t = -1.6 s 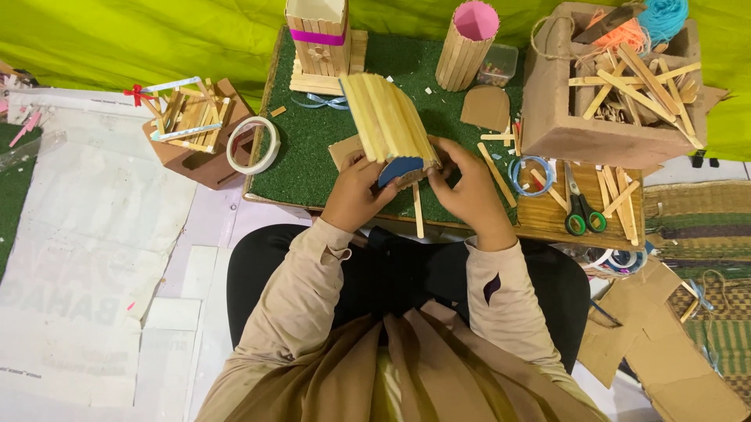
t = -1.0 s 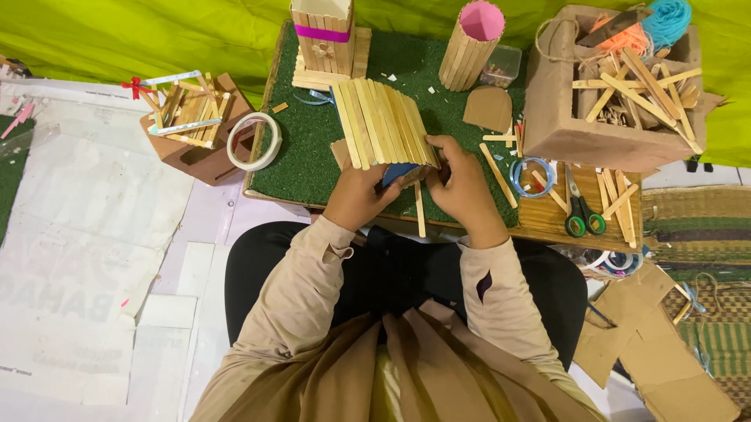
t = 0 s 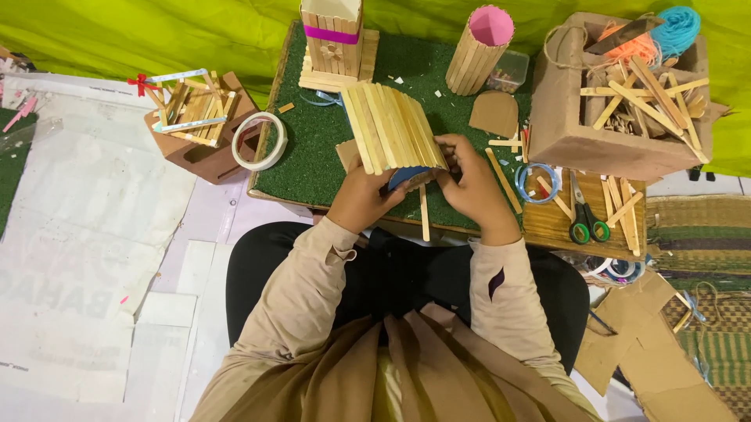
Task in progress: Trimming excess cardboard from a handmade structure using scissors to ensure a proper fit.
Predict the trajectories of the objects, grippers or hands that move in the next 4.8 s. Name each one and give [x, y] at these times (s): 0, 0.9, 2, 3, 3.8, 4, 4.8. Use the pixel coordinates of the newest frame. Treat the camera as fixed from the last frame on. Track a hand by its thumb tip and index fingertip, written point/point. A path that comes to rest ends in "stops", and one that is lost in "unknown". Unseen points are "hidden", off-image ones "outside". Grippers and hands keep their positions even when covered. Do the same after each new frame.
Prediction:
popsicle-stick panel with cardboard backing: [391, 128] [383, 137] [446, 136] [411, 113] [426, 131] [423, 124] [420, 127]
rounded cardboard end piece: [410, 178] [399, 187] [375, 135] [362, 135] stops
left hand: [402, 183]/[404, 164] [382, 174]/[372, 139] [370, 150]/[379, 141] [402, 163]/[403, 162] [393, 166]/[387, 153] [389, 166]/[388, 154] [385, 173]/[388, 166]
right hand: [437, 166]/[436, 139] [424, 167]/[431, 135] [460, 155]/[479, 126] [448, 155]/[473, 122] [457, 156]/[451, 160] [450, 161]/[446, 165] [442, 172]/[437, 167]

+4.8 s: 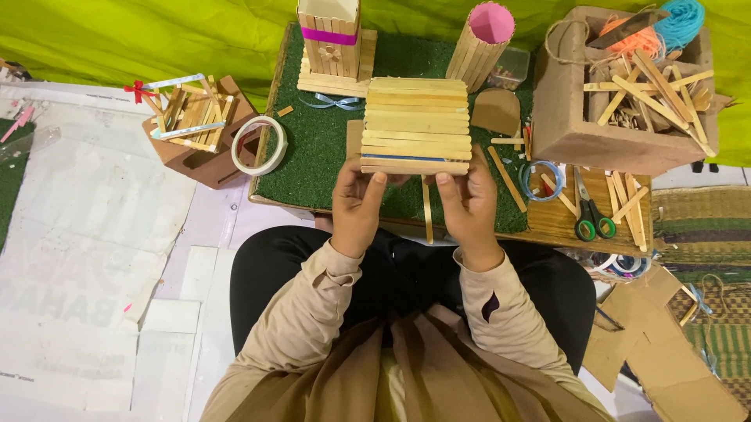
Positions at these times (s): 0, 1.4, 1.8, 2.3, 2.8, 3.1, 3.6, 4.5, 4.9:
popsicle-stick panel with cardboard backing: [417, 125] [424, 107] [412, 125] [410, 131] [411, 132] [412, 128] [417, 119] [421, 131] [421, 127]
left hand: [383, 172]/[386, 165] [389, 175]/[383, 170] [388, 180]/[371, 182] [382, 181]/[373, 175] [386, 187]/[372, 168] [385, 186]/[372, 167] [384, 185]/[366, 173] [382, 186]/[366, 179] [382, 186]/[365, 182]
right hand: [440, 171]/[434, 165] [428, 178]/[442, 169] [432, 181]/[442, 174] [432, 185]/[438, 180] [429, 190]/[438, 189] [429, 192]/[437, 190] [425, 174]/[440, 181] [429, 175]/[448, 195] [429, 181]/[452, 198]

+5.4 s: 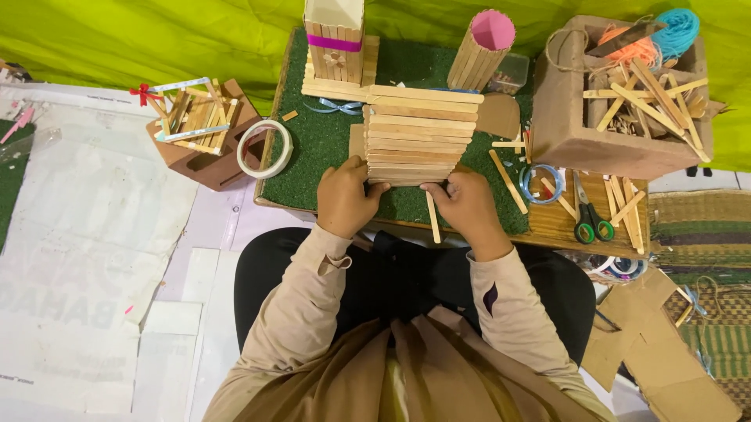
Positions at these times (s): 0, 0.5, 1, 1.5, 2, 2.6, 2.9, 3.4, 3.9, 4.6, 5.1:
popsicle-stick panel with cardboard backing: [420, 135] [422, 137] [419, 137] [417, 139] [420, 135] [445, 133] [453, 154] [442, 147] [448, 149] [460, 156] [468, 155]
rounded cardboard end piece: [358, 140] [358, 140] [358, 140] [358, 140] [358, 140] [358, 140] [358, 140] [358, 140] [367, 146] [375, 161] [365, 168]
left hand: [386, 187]/[371, 185] [395, 195]/[373, 179] [385, 187]/[389, 171] [384, 186]/[386, 171] [392, 189]/[381, 173] [429, 204]/[426, 176] [350, 160]/[330, 136] [360, 159]/[350, 145] [366, 158]/[350, 141] [371, 166]/[357, 144] [363, 179]/[344, 151]
right hand: [427, 181]/[455, 204] [424, 182]/[457, 206] [426, 191]/[441, 197] [427, 185]/[441, 179] [432, 186]/[453, 141] [413, 194]/[506, 132] [450, 189]/[524, 115] [444, 191]/[504, 114] [445, 193]/[501, 116] [467, 192]/[524, 122] [476, 190]/[532, 123]

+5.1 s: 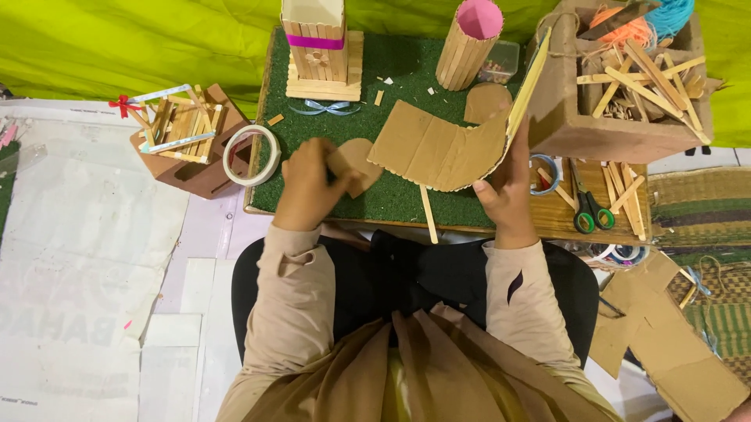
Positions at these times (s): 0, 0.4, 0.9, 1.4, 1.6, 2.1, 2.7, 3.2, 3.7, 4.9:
popsicle-stick panel with cardboard backing: [461, 147] [461, 146] [461, 145] [458, 138] [457, 128] [460, 127] [462, 139] stops
rounded cardboard end piece: [354, 165] [368, 146] [426, 164] [421, 174] [423, 176] [425, 175] [430, 170] [430, 171] [431, 172] [423, 173]
left hand: [356, 175]/[335, 148] [353, 161]/[345, 141] [410, 177]/[401, 169] [400, 176]/[401, 170] [400, 175]/[403, 170] [400, 179]/[397, 171] [411, 176]/[406, 164] [408, 172]/[405, 165] stops
right hand: [470, 182]/[526, 111] [460, 184]/[517, 111] [457, 184]/[508, 104] [447, 189]/[497, 110] [436, 186]/[495, 107] [435, 183]/[501, 103] [447, 181]/[507, 110] [462, 178]/[516, 113] [457, 182]/[498, 107] [454, 187]/[494, 142]

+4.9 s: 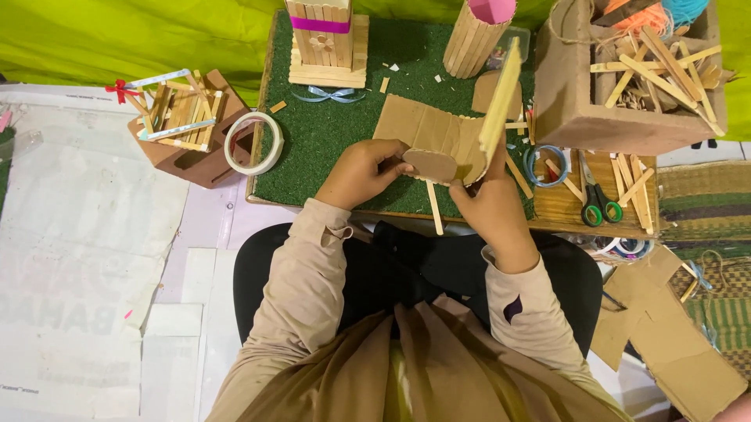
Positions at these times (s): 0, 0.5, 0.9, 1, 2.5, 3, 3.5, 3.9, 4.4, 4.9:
popsicle-stick panel with cardboard backing: [464, 127] [441, 112] [441, 112] [441, 113] [438, 104] stops
right hand: [457, 179]/[498, 132] [453, 196]/[473, 121] [459, 189]/[478, 122] [459, 189]/[478, 125] [455, 188]/[470, 119] [449, 181]/[472, 110] [448, 177]/[466, 122] [438, 175]/[452, 127] [439, 179]/[455, 124] [437, 174]/[461, 117]

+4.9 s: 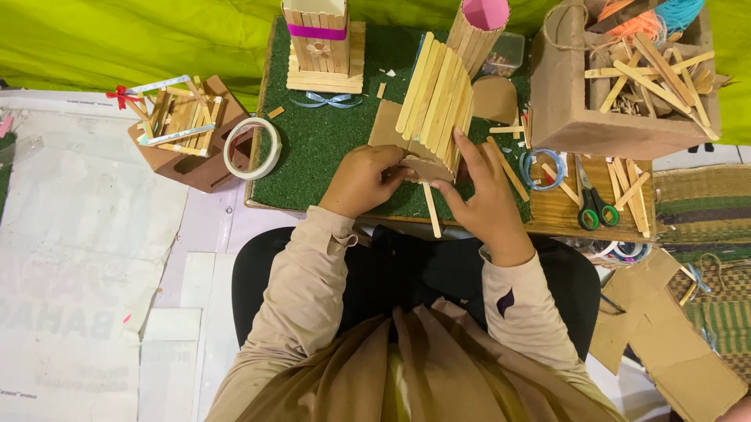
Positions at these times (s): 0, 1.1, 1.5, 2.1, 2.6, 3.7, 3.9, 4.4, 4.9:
popsicle-stick panel with cardboard backing: [435, 105] [430, 114] [433, 120] [433, 120] [433, 121] [433, 124] [433, 124] [429, 126] [432, 132]
rounded cardboard end piece: [425, 169] [422, 168] [423, 170] [424, 171] [427, 172] [446, 170] [449, 169] hidden hidden
left hand: [407, 172]/[402, 166] [388, 157]/[397, 127] [388, 142]/[399, 131] [393, 140]/[401, 132] [391, 145]/[387, 110] [406, 159]/[405, 141] [416, 158]/[382, 104] [421, 166]/[387, 114] [410, 156]/[394, 137]
right hand: [434, 178]/[457, 122] [442, 177]/[451, 127] [443, 175]/[451, 129] [444, 177]/[450, 130] [443, 177]/[451, 129] [465, 167]/[472, 124] [463, 168]/[482, 119] [460, 161]/[486, 118] [437, 183]/[488, 103]

